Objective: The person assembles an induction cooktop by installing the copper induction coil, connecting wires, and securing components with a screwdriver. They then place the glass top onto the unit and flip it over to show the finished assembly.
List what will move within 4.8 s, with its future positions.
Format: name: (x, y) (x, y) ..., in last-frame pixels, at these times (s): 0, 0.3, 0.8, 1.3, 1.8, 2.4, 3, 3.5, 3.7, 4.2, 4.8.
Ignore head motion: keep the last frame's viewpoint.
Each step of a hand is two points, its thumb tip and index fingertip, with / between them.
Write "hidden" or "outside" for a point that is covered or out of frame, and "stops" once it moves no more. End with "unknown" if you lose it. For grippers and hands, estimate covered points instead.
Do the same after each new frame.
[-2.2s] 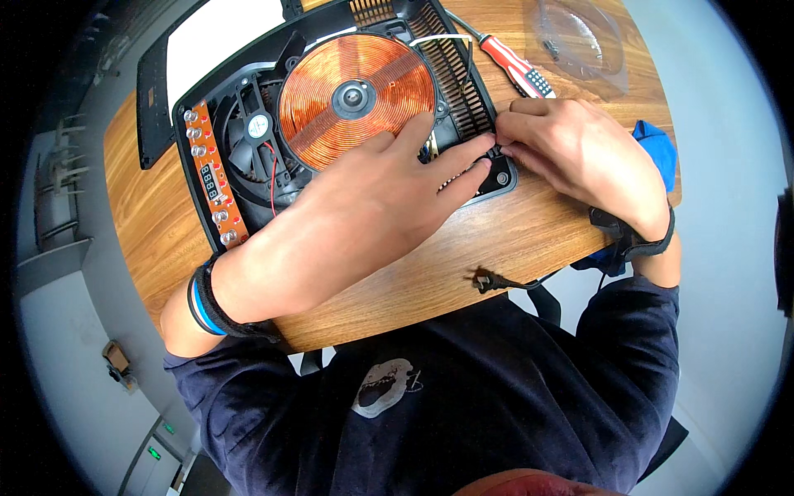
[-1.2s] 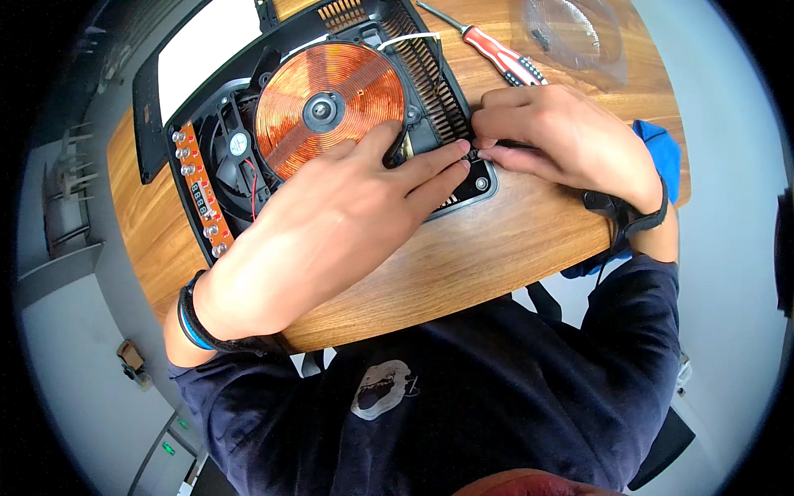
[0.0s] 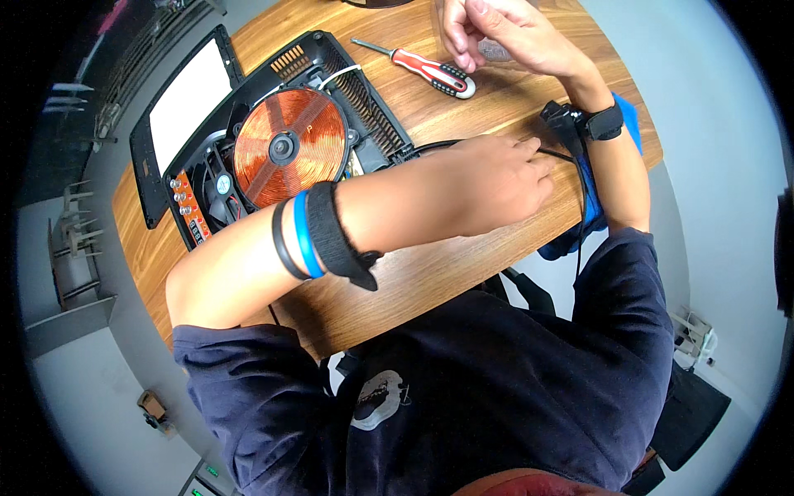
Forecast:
black cooktop base with copper coil: (279, 151) (279, 151) (279, 151) (280, 156) (282, 164) (284, 169) stops
blue cloth: (593, 192) (593, 192) (594, 170) (632, 140) (613, 29) (522, 45) stops
black power cord: (484, 144) (471, 147) (437, 155) (386, 169) stops
left hand: (517, 202)/(541, 175) (572, 200)/(585, 167) (544, 168)/(543, 154) (362, 211)/(388, 138) (335, 254)/(350, 186) (296, 267)/(303, 207) (295, 269)/(306, 207) (295, 267)/(308, 208) (297, 268)/(310, 206) (298, 273)/(308, 207) (177, 160)/(180, 142)
right hand: (465, 5)/(458, 51) outside/(515, 8) (595, 173)/(581, 111) (659, 91)/(656, 69) (670, 12)/outside (465, 73)/(452, 49) (374, 95)/(366, 83) (364, 82)/(351, 74) (370, 76)/(355, 66) (362, 76)/(359, 69) (278, 47)/(278, 29)

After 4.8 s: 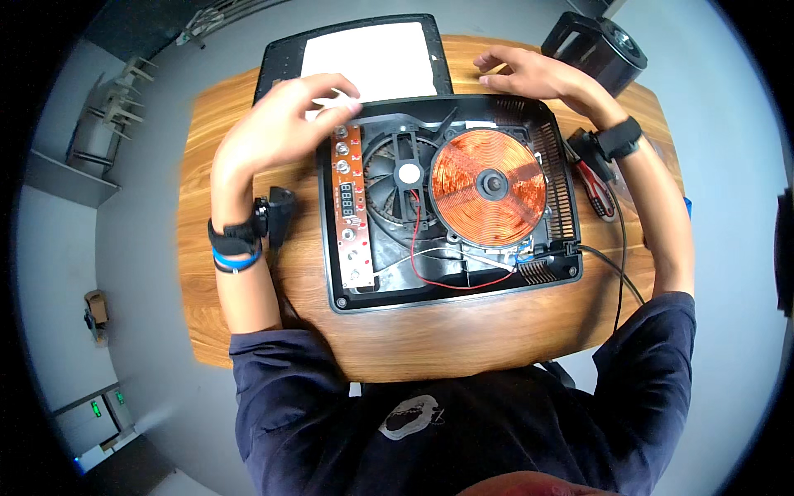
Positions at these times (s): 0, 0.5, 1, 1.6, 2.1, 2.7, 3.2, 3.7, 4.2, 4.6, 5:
black glass cooktop lid: (357, 60) (348, 76) (351, 75) (344, 48) (372, 24) (436, 174) (449, 188) (441, 194) (450, 205) stops
left hand: (350, 111)/(354, 96) (259, 98)/(240, 92) (247, 108)/(239, 100) (242, 78)/(247, 64) (239, 77)/(230, 50) (282, 165)/(311, 133) (292, 186)/(329, 154) (275, 183)/(307, 134) (297, 186)/(300, 190) stops
right hand: (480, 81)/(477, 61) (428, 44)/(437, 40) (435, 40)/(430, 46) (439, 17)/(439, 20) (515, 31)/(528, 37) (582, 165)/(565, 145) (573, 191)/(553, 178) (589, 171)/(565, 141) (551, 173)/(560, 166) (554, 182)/(558, 169) (562, 186)/(558, 150)

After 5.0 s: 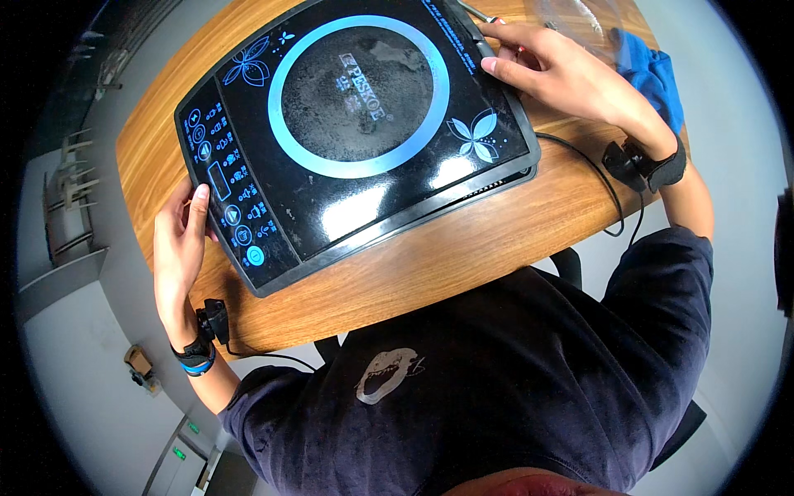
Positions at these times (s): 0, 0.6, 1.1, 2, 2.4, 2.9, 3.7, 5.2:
black cooktop base with copper coil: (453, 207) hidden hidden hidden hidden hidden (373, 147) (387, 126)
black glass cooktop lid: (347, 134) (354, 142) (350, 141) (336, 138) (348, 135) (334, 97) (414, 264) (418, 243)
left hand: (204, 186)/(214, 184) (207, 190)/(216, 188) (208, 189)/(216, 192) (201, 194)/(208, 189) (211, 179)/(224, 177) (206, 165)/(193, 142) (248, 204)/(246, 191) (296, 233)/(293, 134)
right hand: (490, 67)/(476, 27) (507, 94)/(491, 56) (507, 90)/(474, 45) (490, 93)/(499, 85) (480, 93)/(456, 59) (492, 80)/(473, 37) (521, 95)/(485, 86) (506, 156)/(452, 105)

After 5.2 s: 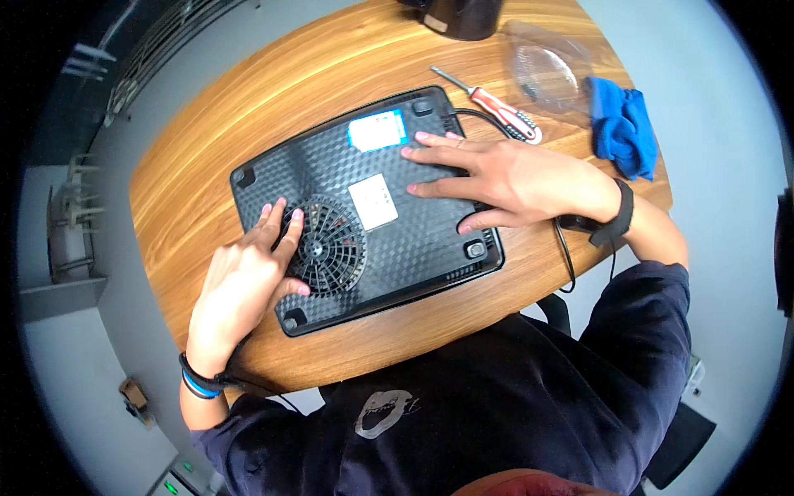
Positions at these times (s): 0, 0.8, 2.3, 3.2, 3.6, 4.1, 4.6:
red and white screwdriver: (496, 109) (496, 109) (496, 109) (496, 109) (479, 100) (470, 56) (461, 97)
small screw: hidden hidden hidden (417, 144) (370, 114) (366, 117) (363, 115)
left hand: (299, 293)/(296, 212) (295, 287)/(290, 215) (302, 288)/(295, 213) (407, 153)/(401, 141) (361, 125)/(359, 123) (359, 125)/(357, 123) (358, 125)/(353, 120)
right hand: (468, 228)/(422, 190) (531, 95)/(527, 88) (553, 99)/(547, 92) (435, 150)/(422, 124) (487, 102)/(495, 90) (482, 73)/(481, 51) (472, 112)/(458, 82)

